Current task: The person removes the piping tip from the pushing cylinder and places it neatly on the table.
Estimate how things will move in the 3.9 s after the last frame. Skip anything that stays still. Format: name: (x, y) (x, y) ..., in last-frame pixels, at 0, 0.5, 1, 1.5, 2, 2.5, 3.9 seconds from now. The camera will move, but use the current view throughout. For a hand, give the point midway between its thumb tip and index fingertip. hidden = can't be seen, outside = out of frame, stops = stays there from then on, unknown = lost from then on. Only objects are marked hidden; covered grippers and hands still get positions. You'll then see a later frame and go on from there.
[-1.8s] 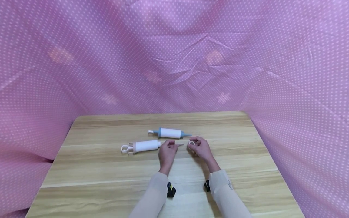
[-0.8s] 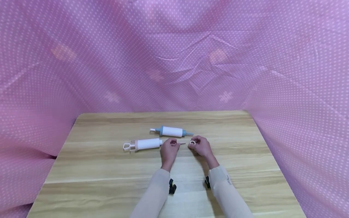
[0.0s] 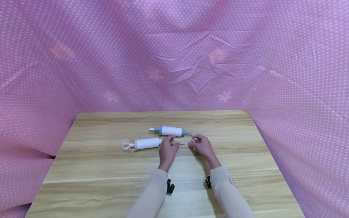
left hand: (175, 139) (166, 128) (156, 125) (156, 128) (158, 128) (159, 125) (154, 129)
right hand: (188, 140) (188, 135) (186, 133) (183, 131) (181, 132) (182, 129) (181, 131)

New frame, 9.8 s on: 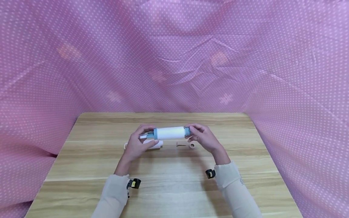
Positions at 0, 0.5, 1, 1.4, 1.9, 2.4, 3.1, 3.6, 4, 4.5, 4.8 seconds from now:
white piping cylinder with blue collar: (169, 133) (169, 133) (165, 131) (164, 131) (165, 132) (160, 128) (151, 125) (148, 124) stops
left hand: (155, 134) (154, 134) (154, 133) (153, 133) (153, 133) (149, 130) (140, 126) (137, 125) stops

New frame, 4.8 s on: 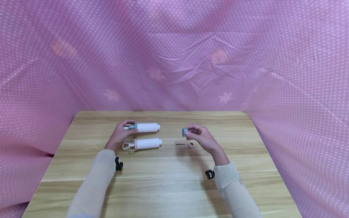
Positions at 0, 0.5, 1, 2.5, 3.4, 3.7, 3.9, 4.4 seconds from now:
white piping cylinder with blue collar: (146, 128) (148, 128) (147, 129) (146, 137) stops
blue screw ring: (184, 132) (184, 132) (184, 132) (183, 131) (178, 127) (175, 130) (174, 131) (174, 132)
left hand: (135, 126) (136, 127) (136, 128) (138, 123) (166, 127) (170, 129) (172, 131) (174, 133)
right hand: (183, 132) (183, 132) (182, 132) (182, 131) (176, 127) (173, 129) (171, 131) (171, 131)

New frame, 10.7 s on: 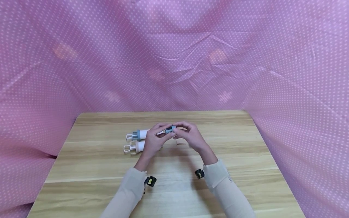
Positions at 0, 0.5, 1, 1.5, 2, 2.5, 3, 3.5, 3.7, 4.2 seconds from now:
blue screw ring: (174, 129) (174, 128) (176, 129) (177, 128) (179, 125) (184, 124) (190, 123) (193, 124) (194, 123) (195, 126)
blue piping tip: (170, 130) (170, 129) (170, 130) (172, 128) (172, 126) (172, 125) (175, 126) (181, 126) stops
left hand: (170, 129) (169, 127) (169, 127) (169, 128) (167, 125) (166, 124) (170, 123) (176, 124) (177, 124) (178, 125)
right hand: (171, 128) (172, 128) (173, 127) (175, 126) (175, 125) (179, 124) (184, 123) (188, 123) stops

